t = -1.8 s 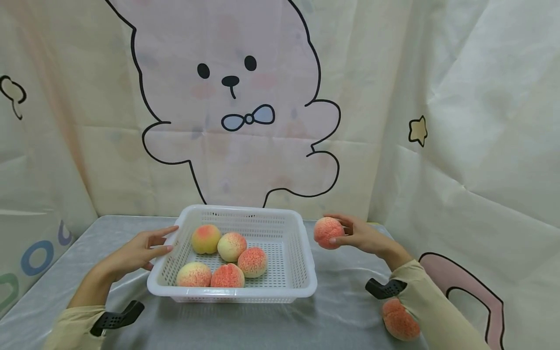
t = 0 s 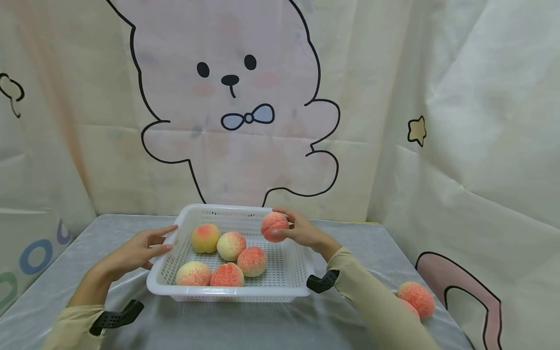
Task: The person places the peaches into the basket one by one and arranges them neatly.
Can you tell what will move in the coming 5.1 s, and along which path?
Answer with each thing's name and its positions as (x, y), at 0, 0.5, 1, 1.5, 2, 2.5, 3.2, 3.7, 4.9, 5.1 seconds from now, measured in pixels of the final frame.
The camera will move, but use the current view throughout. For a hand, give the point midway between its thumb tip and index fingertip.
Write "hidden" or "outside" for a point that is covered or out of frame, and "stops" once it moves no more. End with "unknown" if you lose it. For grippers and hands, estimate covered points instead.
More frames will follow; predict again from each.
pink-red peach: (276, 227) (272, 225) (262, 224) (258, 232) (258, 236) stops
right hand: (276, 222) (272, 221) (261, 220) (259, 228) (259, 231) (264, 226) (282, 218) (303, 217) (355, 241) (367, 247)

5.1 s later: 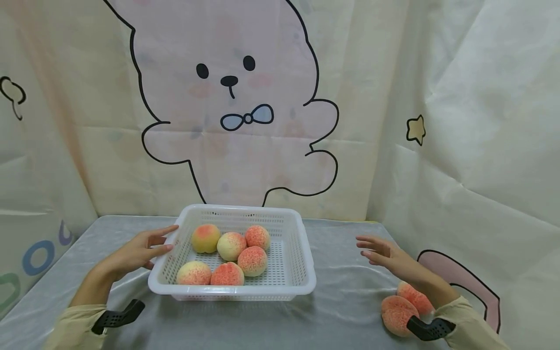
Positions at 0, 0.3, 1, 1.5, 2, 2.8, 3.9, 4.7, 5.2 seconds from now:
pink and cream peach: (416, 298) (416, 298) (416, 298) (416, 297) (416, 297) (409, 277) (381, 261) (361, 253) (341, 247)
right hand: (366, 246) (386, 251) (413, 272) (416, 285) (418, 288) (412, 267) (385, 253) (363, 246) (344, 241)

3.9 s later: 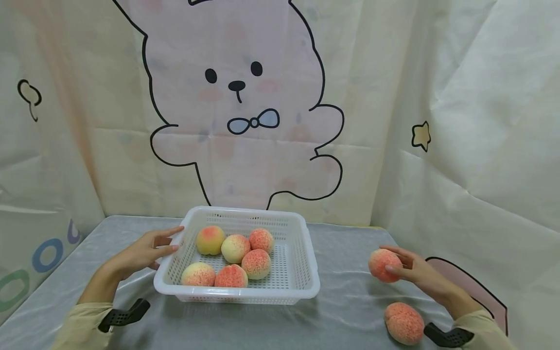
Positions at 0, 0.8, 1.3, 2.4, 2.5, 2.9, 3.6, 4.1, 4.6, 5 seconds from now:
pink and cream peach: (386, 265) (365, 257) (346, 251) (317, 249) (314, 248) (303, 249) (289, 255) (277, 265) (269, 273) (267, 277)
right hand: (389, 259) (367, 251) (348, 245) (316, 243) (314, 243) (302, 244) (286, 250) (275, 262) (265, 272) (263, 278)

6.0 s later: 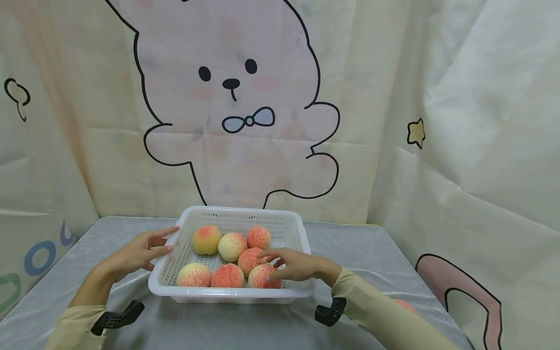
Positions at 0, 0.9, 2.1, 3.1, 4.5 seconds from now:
right hand: (264, 271) (308, 241) (368, 267) (401, 300) (398, 292)

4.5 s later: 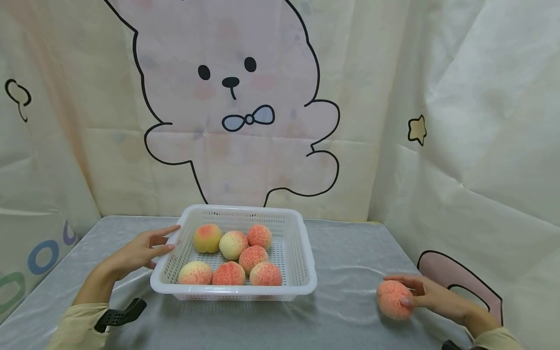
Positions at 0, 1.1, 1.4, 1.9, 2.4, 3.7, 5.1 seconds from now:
pink-orange creased peach: (396, 299) (361, 266) (349, 258) (331, 246) (311, 235) (279, 238) (280, 250)
right hand: (399, 289) (365, 257) (354, 250) (335, 239) (314, 229) (280, 233) (278, 250)

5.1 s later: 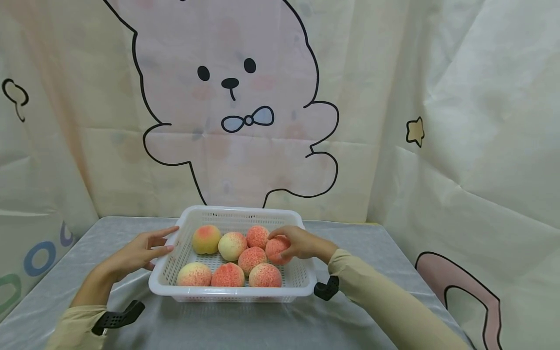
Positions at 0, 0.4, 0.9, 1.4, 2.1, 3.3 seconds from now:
right hand: (277, 251) (277, 251) (275, 244) (279, 234) (297, 225) (313, 230)

